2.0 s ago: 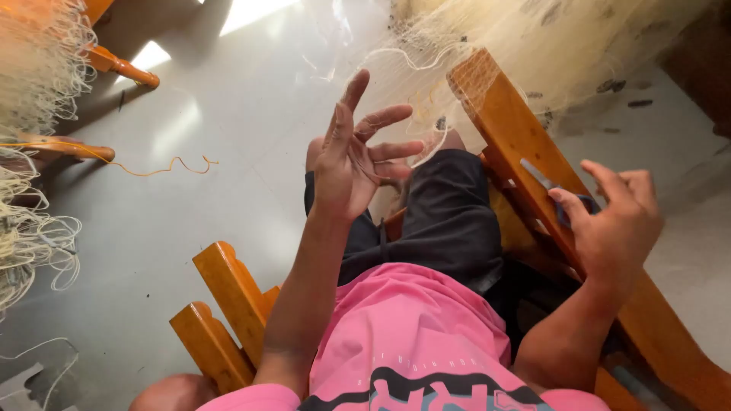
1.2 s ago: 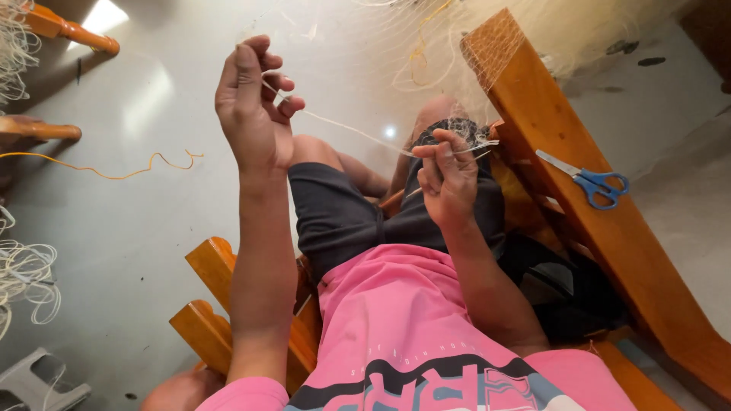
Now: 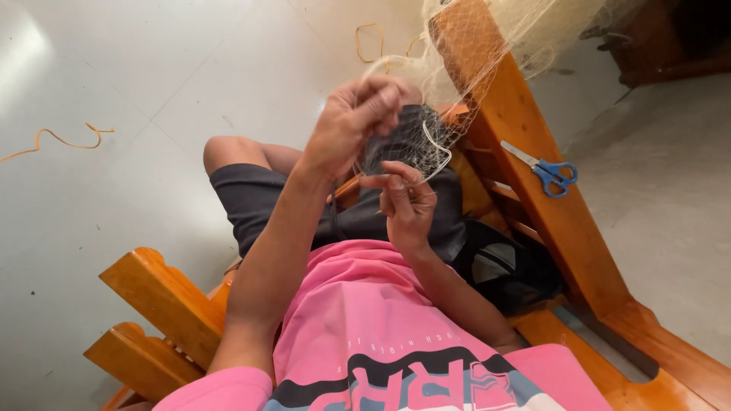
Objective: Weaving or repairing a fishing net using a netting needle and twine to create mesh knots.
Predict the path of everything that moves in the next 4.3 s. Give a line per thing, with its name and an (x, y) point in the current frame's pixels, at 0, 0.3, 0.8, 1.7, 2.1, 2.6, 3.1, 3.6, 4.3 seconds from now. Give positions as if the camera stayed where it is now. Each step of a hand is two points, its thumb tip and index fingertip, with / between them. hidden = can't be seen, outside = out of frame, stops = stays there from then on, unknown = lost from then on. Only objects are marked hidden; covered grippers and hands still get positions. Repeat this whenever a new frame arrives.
blue-handled scissors: (544, 169) (544, 169) (544, 169) (471, 198) (452, 207) (470, 201) (498, 177) (484, 184) (474, 183)
fishing net with white edge cord: (425, 126) (436, 109) (424, 83) (430, 102) (441, 118) (441, 117) (447, 115) (445, 115) (447, 122)
slim netting needle: hidden hidden hidden (512, 196) (513, 196) (514, 197) (505, 206) (494, 200) hidden
left hand: (395, 93)/(405, 90) (351, 70)/(362, 90) (401, 154)/(364, 149) (412, 158)/(367, 163) (425, 171)/(381, 178) (424, 176)/(389, 180) (417, 186)/(389, 184) (412, 189)/(382, 188) (418, 194)/(387, 191)
right hand: (394, 178)/(383, 165) (411, 155)/(400, 148) (449, 200)/(449, 188) (466, 182)/(461, 157) (439, 196)/(445, 182) (464, 178)/(455, 161) (443, 179)/(447, 155) (427, 185)/(433, 154) (426, 176)/(425, 174)

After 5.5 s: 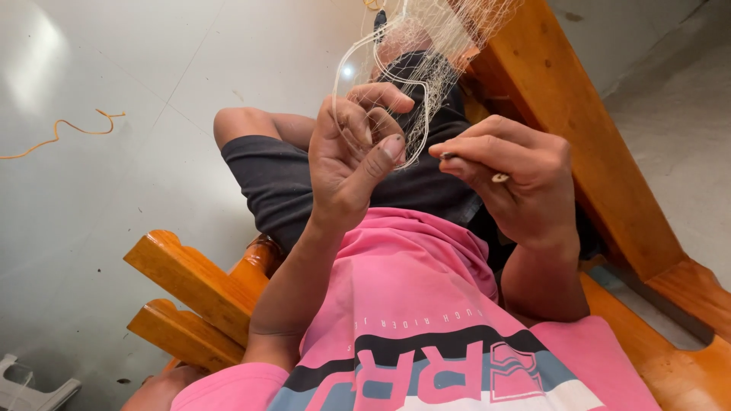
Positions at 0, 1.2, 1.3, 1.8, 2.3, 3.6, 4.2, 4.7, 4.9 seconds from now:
blue-handled scissors: (449, 158) (564, 79) (575, 85) (591, 136) stops
fishing net with white edge cord: (425, 69) (429, 64) (429, 56) (446, 26) (460, 51) (430, 25) (435, 60) stops
slim netting needle: (499, 178) hidden hidden outside (695, 93) (613, 134) (529, 138) (527, 174) (524, 174)
left hand: (396, 142)/(362, 144) (392, 134)/(355, 130) (388, 130)/(353, 125) (407, 106)/(353, 109) (515, 188)/(424, 131) (396, 100)/(353, 117) (422, 135)/(376, 138) (432, 148)/(383, 142) (428, 143)/(381, 141)
right hand: (443, 162)/(434, 151) (558, 87)/(560, 76) (568, 92)/(575, 82) outside/(722, 60) outside/(716, 29) (510, 117)/(514, 114) (477, 119)/(467, 121) (457, 118)/(472, 113) (453, 119)/(468, 116)

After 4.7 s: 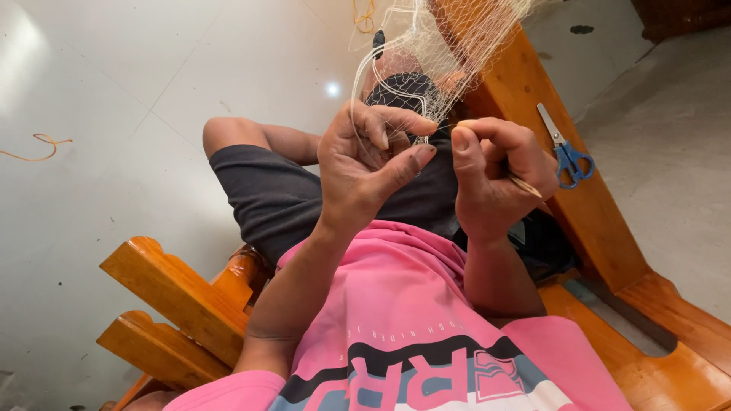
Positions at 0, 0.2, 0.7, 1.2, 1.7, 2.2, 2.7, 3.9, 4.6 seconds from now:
fishing net with white edge cord: (434, 80) (437, 78) (437, 74) (453, 80) (450, 81) (451, 85) (463, 96) (436, 61) (452, 52)
slim netting needle: (516, 180) (514, 181) (494, 159) (473, 134) (409, 249) (464, 169) hidden (526, 196) hidden
left hand: (431, 153)/(385, 147) (428, 148)/(383, 145) (422, 134)/(380, 139) (433, 149)/(392, 142) (430, 146)/(383, 146) (436, 152)/(391, 150) (455, 163)/(408, 169) (412, 124)/(374, 131) (411, 128)/(373, 136)
right hand: (453, 128)/(466, 124) (449, 128)/(463, 126) (506, 134)/(458, 110) (474, 136)/(477, 130) (431, 281)/(421, 282) (466, 179)/(480, 162) (478, 184)/(486, 153) (472, 130)/(462, 127) (536, 113)/(561, 99)

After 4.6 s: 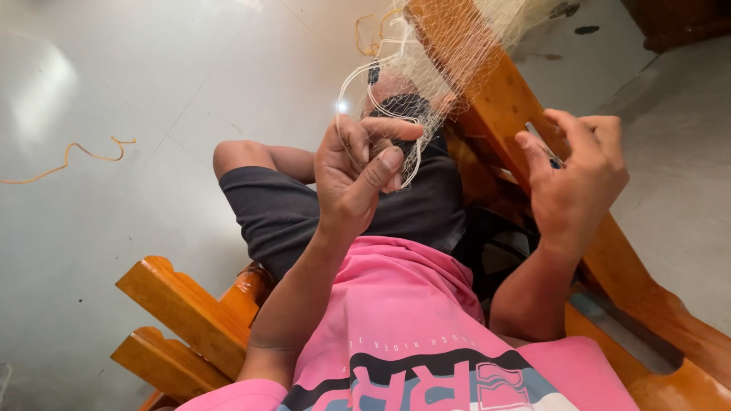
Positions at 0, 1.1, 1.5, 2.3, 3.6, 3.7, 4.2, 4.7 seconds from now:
blue-handled scissors: (551, 154) (452, 153) (520, 126) (555, 149) stops
fishing net with white edge cord: (428, 82) (440, 96) (429, 95) (439, 81) (425, 91) (422, 91) (417, 90) (409, 66)
slim netting needle: hidden (492, 195) (525, 178) (612, 132) (500, 174) (515, 182) (556, 189) (462, 367)
left hand: (394, 152)/(360, 160) (421, 166)/(388, 175) (382, 149)/(362, 153) (432, 168)/(378, 152) (440, 166)/(379, 169) (442, 165)/(385, 173) (433, 158)/(379, 161) (351, 102)/(341, 127)
right hand: (522, 131)/(545, 117) (446, 165)/(449, 142) (515, 134)/(517, 124) (690, 139)/(578, 78) (436, 163)/(446, 150) (436, 163)/(449, 153) (469, 162)/(479, 157) outside/(586, 403)

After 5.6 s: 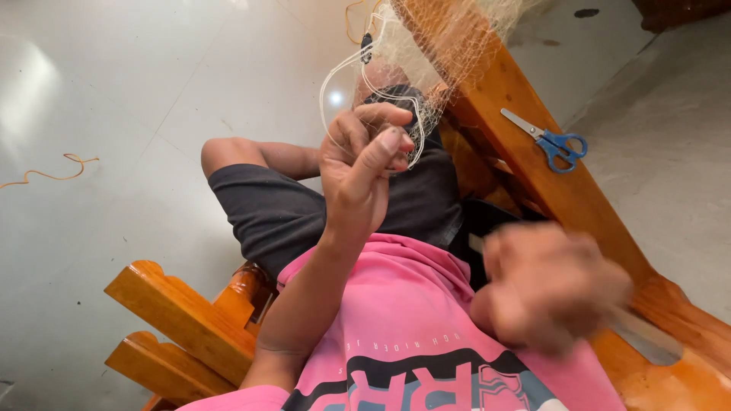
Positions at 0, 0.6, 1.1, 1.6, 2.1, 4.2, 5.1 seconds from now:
fishing net with white edge cord: (425, 80) (425, 83) (422, 82) (428, 86) (432, 88) (422, 92) (425, 101)
slim netting needle: (482, 235) (495, 162) (467, 141) (469, 141) (475, 147) hidden hidden
left hand: (392, 134)/(363, 158) (414, 150)/(370, 165) (406, 137)/(366, 155) (416, 145)/(374, 157) (415, 149)/(373, 155) (418, 150)/(376, 166) (423, 150)/(383, 166)
right hand: (502, 270)/(499, 288) (428, 140)/(433, 142) (456, 131)/(460, 114) (449, 137)/(456, 130) (450, 139)/(456, 138) (460, 202)/(469, 180) (422, 185)/(419, 179)

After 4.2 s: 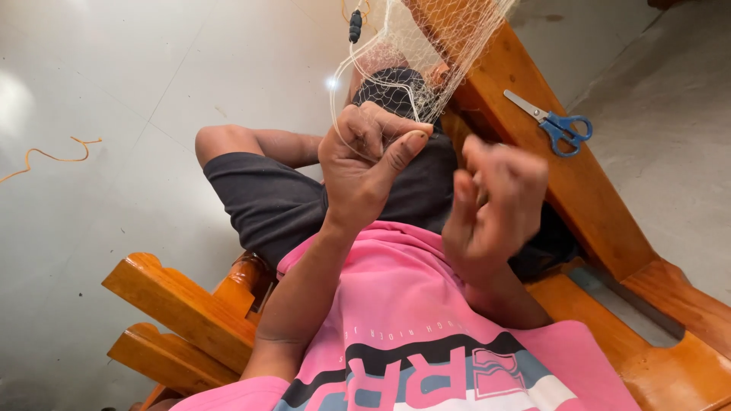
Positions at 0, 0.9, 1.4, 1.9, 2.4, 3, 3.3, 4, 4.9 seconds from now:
fishing net with white edge cord: (425, 74) (429, 84) (418, 65) (413, 68) (410, 68) (410, 70) (410, 77) (412, 66) (404, 48)
slim netting needle: hidden hidden (509, 107) (508, 98) (506, 89) (499, 81) (476, 77) (405, 120) (582, 235)
left hand: (421, 137)/(377, 154) (427, 136)/(385, 153) (404, 127)/(360, 148) (400, 118)/(353, 142) (392, 113)/(354, 141) (392, 117)/(354, 145) (391, 119)/(359, 142) (393, 116)/(356, 146) (405, 119)/(350, 142)
right hand: (465, 191)/(475, 167) (426, 174)/(422, 167) (450, 104)/(457, 112) (478, 139)/(462, 66) (444, 108)/(438, 74) (443, 102)/(448, 95) (434, 108)/(443, 96) (396, 113)/(402, 155) (644, 311)/(624, 287)

